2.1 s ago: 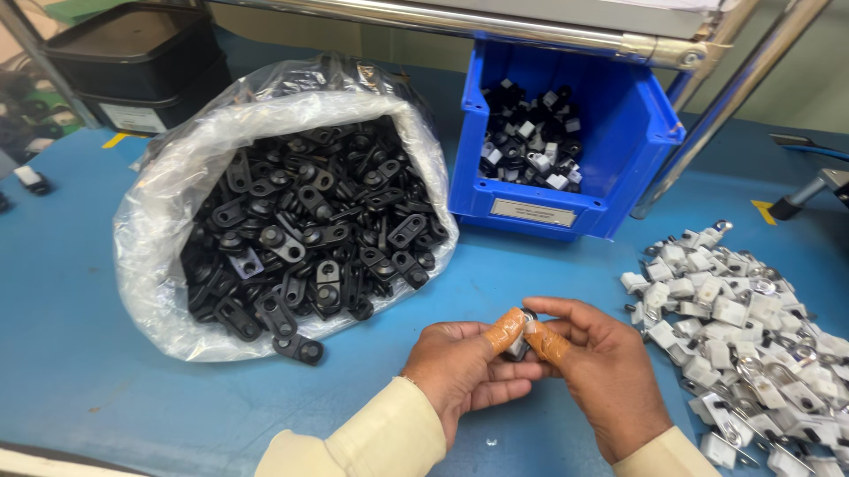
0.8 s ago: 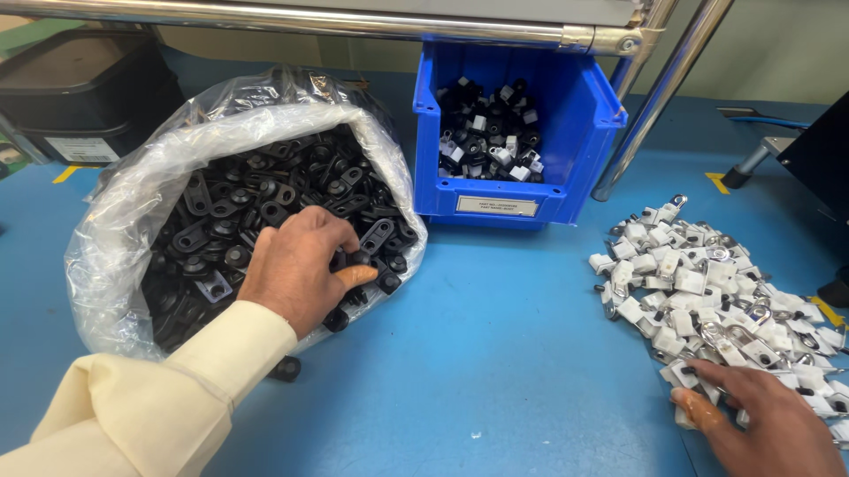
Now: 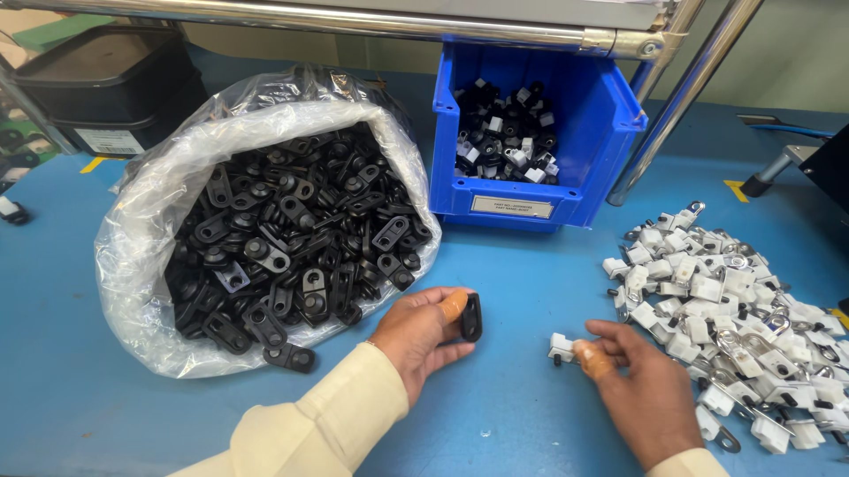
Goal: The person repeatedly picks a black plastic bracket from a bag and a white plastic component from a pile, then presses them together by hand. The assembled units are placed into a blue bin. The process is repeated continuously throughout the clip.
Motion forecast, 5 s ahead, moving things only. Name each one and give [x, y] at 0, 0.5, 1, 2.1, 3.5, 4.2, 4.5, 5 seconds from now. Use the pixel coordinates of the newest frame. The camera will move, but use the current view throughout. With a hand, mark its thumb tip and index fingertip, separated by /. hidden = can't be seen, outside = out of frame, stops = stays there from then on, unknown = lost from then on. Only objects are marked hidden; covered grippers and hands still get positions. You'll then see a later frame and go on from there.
black plastic bracket: [471, 318] [482, 348] [514, 370] [567, 386] [576, 397] [592, 388] [593, 388] [592, 396]
white plastic component with metal tab: [562, 348] [572, 367] [582, 363] [586, 379] [584, 378] [593, 366] [592, 362] [602, 360]
left hand: [457, 303]/[475, 296] [478, 338]/[465, 342] [508, 349]/[489, 353] [552, 369]/[554, 380] [552, 371]/[559, 382] [588, 392]/[571, 396] [588, 390]/[568, 396] [587, 373]/[586, 391]
right hand: [580, 346]/[592, 331] [557, 376]/[579, 348] [576, 370]/[587, 353] [591, 397]/[593, 358] [585, 390]/[586, 357] [591, 376]/[585, 354] [601, 380]/[580, 347] [596, 373]/[592, 351]

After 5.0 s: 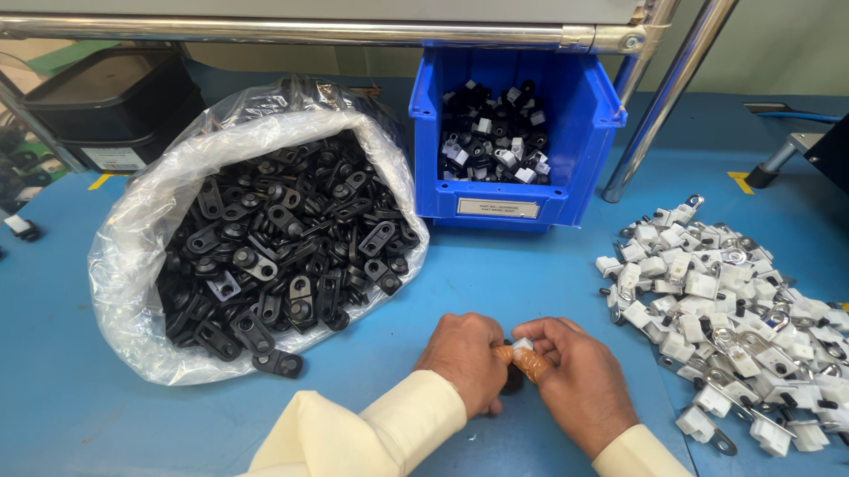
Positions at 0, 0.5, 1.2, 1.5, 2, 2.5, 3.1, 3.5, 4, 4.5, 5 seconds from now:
black plastic bracket: [512, 376] [512, 382] [517, 378] [522, 400] [515, 360] [484, 332] [499, 340] [499, 334] [508, 338] [499, 340] [497, 338]
white plastic component with metal tab: [523, 346] [524, 349] [524, 360] [528, 374] [523, 360] [493, 335] [507, 341] [497, 339] [508, 342] [501, 344] [498, 341]
left hand: [503, 356]/[502, 371] [498, 376]/[503, 373] [524, 372]/[506, 386] [529, 389]/[510, 398] [529, 382]/[512, 381] [504, 357]/[482, 321] [511, 362]/[504, 329] [505, 360]/[498, 327] [513, 364]/[508, 327] [499, 367]/[495, 333] [499, 366]/[490, 331]
right hand: [520, 357]/[521, 339] [518, 356]/[513, 348] [525, 350]/[526, 355] [527, 352]/[528, 350] [529, 345]/[526, 333] [535, 309]/[521, 329] [534, 349]/[518, 348] [523, 349]/[516, 347] [534, 350]/[523, 358] [526, 353]/[518, 371] [533, 347]/[521, 357]

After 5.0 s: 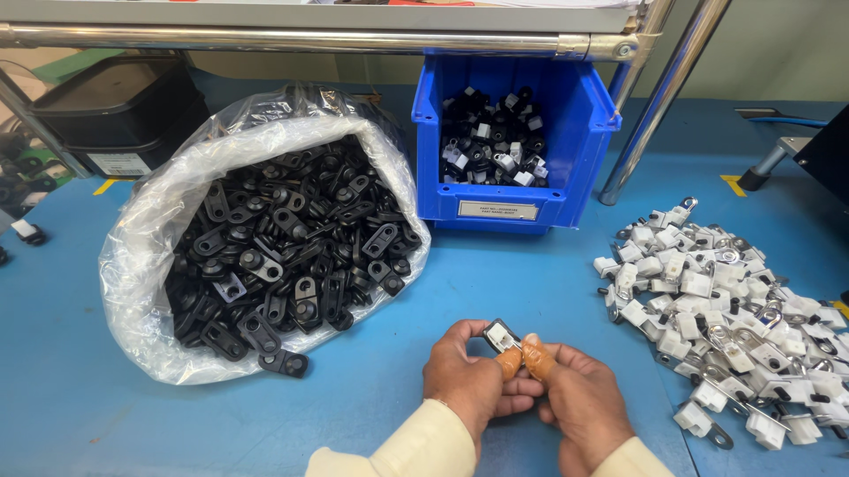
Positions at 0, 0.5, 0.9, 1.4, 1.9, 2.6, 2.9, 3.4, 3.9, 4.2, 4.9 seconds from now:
black plastic bracket: [499, 335] [511, 341] [513, 355] [511, 379] [511, 395] [499, 360] [501, 347] [506, 343] [497, 337] [496, 341] [519, 351]
white plastic component with metal tab: [500, 338] [519, 343] [525, 352] [516, 362] [515, 374] [500, 357] [500, 340] [507, 344] [499, 337] [495, 340] [513, 342]
left hand: [501, 361]/[492, 328] [520, 368]/[507, 342] [523, 382]/[496, 382] [523, 370]/[499, 384] [502, 368]/[505, 387] [516, 377]/[498, 373] [507, 364]/[502, 329] [516, 359]/[501, 336] [511, 354]/[489, 333] [514, 344]/[482, 335] [531, 357]/[515, 351]
right hand: [534, 344]/[522, 354] [517, 357]/[519, 340] [525, 350]/[522, 345] [525, 350]/[519, 364] [531, 366]/[517, 359] [517, 348]/[513, 335] [530, 342]/[517, 361] [547, 342]/[527, 350] [541, 338]/[527, 345] [532, 336]/[521, 353] [538, 337]/[532, 351]

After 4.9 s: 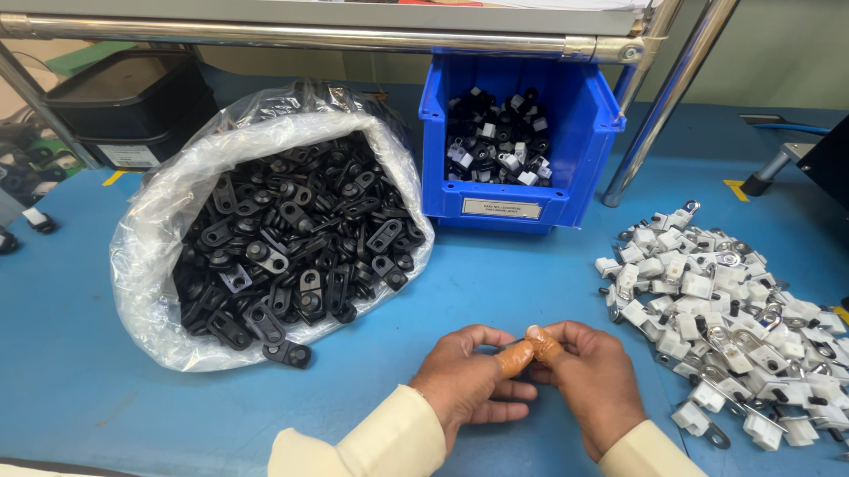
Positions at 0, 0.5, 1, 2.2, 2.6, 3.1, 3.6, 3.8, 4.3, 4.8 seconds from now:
black plastic bracket: [515, 346] [521, 335] [524, 336] [519, 325] [508, 325] [505, 328] [489, 375] [509, 158] hidden hidden
white plastic component with metal tab: [509, 337] [522, 339] [524, 336] [521, 324] [509, 324] [508, 324] [485, 367] [493, 161] hidden hidden
white plastic component with metal tab: [691, 419] [691, 419] [691, 419] [691, 419] [691, 419] [691, 419] [691, 419] [691, 419] [691, 419] [696, 388]
left hand: [526, 351]/[511, 346] [505, 340]/[514, 348] [515, 339]/[518, 348] [510, 323]/[508, 339] [506, 326]/[497, 336] [478, 315]/[473, 314] [476, 380]/[470, 366] [449, 371]/[445, 362] [404, 331]/[409, 325] [369, 273]/[368, 263]
right hand: [533, 333]/[527, 347] [550, 314]/[537, 339] [558, 320]/[532, 339] [549, 305]/[525, 332] [536, 305]/[516, 327] [531, 318]/[523, 317] [496, 331]/[495, 339] [538, 170]/[534, 173] [714, 395]/[716, 376] [666, 404]/[681, 375]

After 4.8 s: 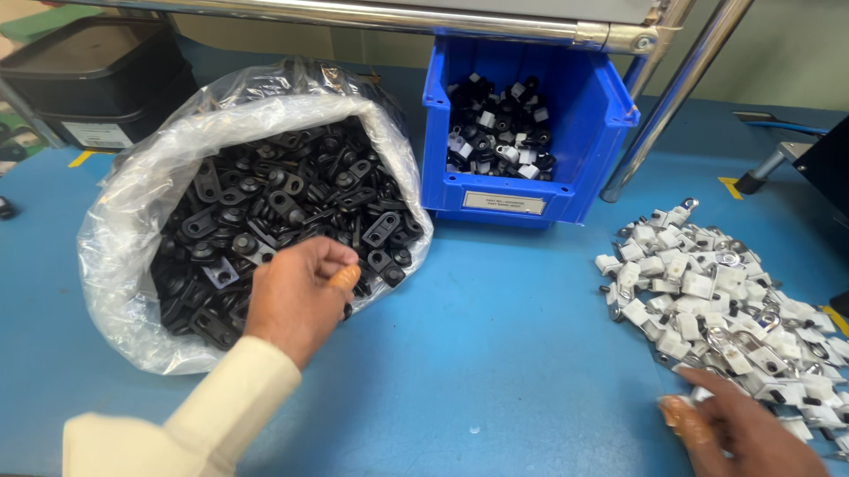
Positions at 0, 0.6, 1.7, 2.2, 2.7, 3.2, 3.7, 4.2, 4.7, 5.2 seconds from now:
black plastic bracket: [382, 229] [387, 226] [523, 367] [517, 366] [511, 357] [503, 363] [512, 361] [512, 350] [521, 366] [516, 367]
white plastic component with metal tab: [700, 395] [592, 378] [546, 338] [534, 344] [525, 347] [518, 352] [521, 344] [524, 336] stops
left hand: [356, 270]/[356, 259] [382, 248]/[376, 224] [513, 356]/[511, 345] [507, 357]/[488, 344] [504, 358]/[485, 365] [492, 344]/[493, 355] [499, 346]/[491, 354] [503, 371]/[502, 365] [524, 351]/[506, 370] [502, 366]/[502, 361]
right hand: [668, 411]/[682, 379] [580, 391]/[597, 365] [540, 350]/[548, 331] [529, 354]/[539, 326] [519, 357]/[529, 327] [519, 367]/[518, 339] [512, 356]/[517, 327] [526, 348]/[512, 325] [523, 338]/[512, 327] [525, 341]/[514, 320]

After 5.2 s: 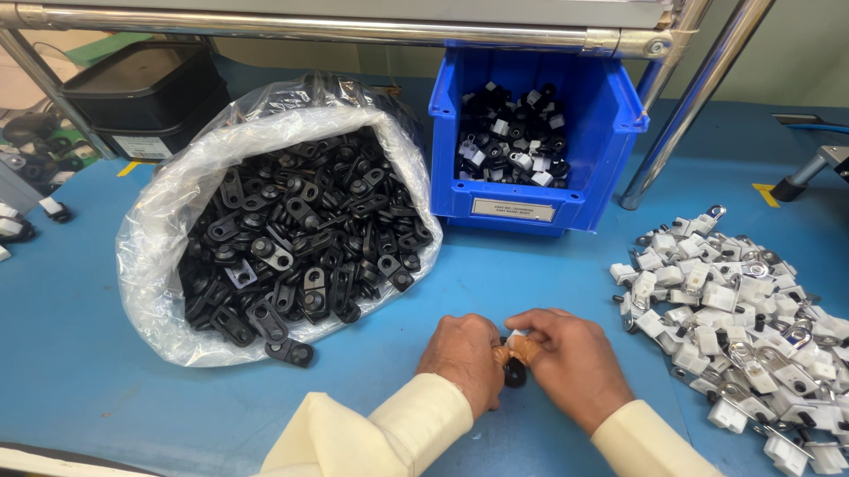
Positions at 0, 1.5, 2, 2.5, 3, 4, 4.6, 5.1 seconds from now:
black plastic bracket: [513, 371] [507, 368] [509, 376] [481, 347] [492, 353] [501, 349] [494, 350] [512, 391]
white plastic component with metal tab: [515, 338] [516, 362] [516, 368] [490, 343] [500, 352] [503, 353] [497, 352] [511, 391]
left hand: [496, 369]/[497, 363] [523, 375]/[504, 392] [510, 373]/[514, 399] [502, 362]/[493, 377] [511, 376]/[509, 388] [506, 373]/[512, 386] [494, 381]/[501, 390] [501, 368]/[503, 364]
right hand: [522, 344]/[513, 322] [517, 344]/[518, 363] [513, 346]/[519, 368] [544, 324]/[531, 348] [524, 356]/[520, 372] [528, 361]/[520, 375] [534, 383]/[516, 366] [525, 374]/[524, 384]

